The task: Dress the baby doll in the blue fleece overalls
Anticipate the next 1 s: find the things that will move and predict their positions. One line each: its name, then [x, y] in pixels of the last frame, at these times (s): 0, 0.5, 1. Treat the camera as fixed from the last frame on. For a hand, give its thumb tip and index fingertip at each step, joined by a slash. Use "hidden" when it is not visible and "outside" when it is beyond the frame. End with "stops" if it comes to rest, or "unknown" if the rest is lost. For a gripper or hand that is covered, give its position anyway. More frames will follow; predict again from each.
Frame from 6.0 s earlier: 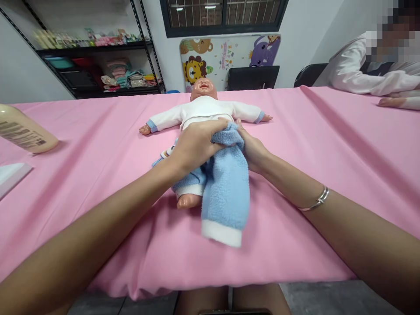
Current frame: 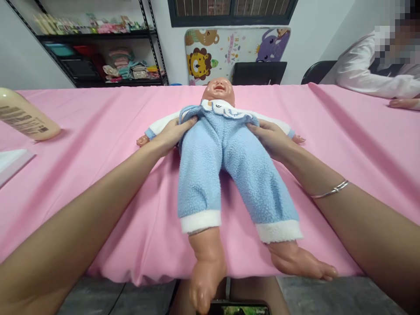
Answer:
left hand: [197, 118]/[198, 122] [188, 122]/[189, 127] [177, 129]/[169, 126]
right hand: [251, 125]/[241, 131] [237, 116]/[234, 121] [240, 127]/[251, 131]

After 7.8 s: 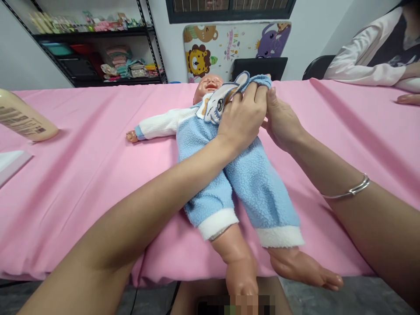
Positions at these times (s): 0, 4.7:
left hand: [259, 101]/[262, 94] [185, 121]/[182, 125]
right hand: [263, 89]/[242, 93] [252, 101]/[238, 117]

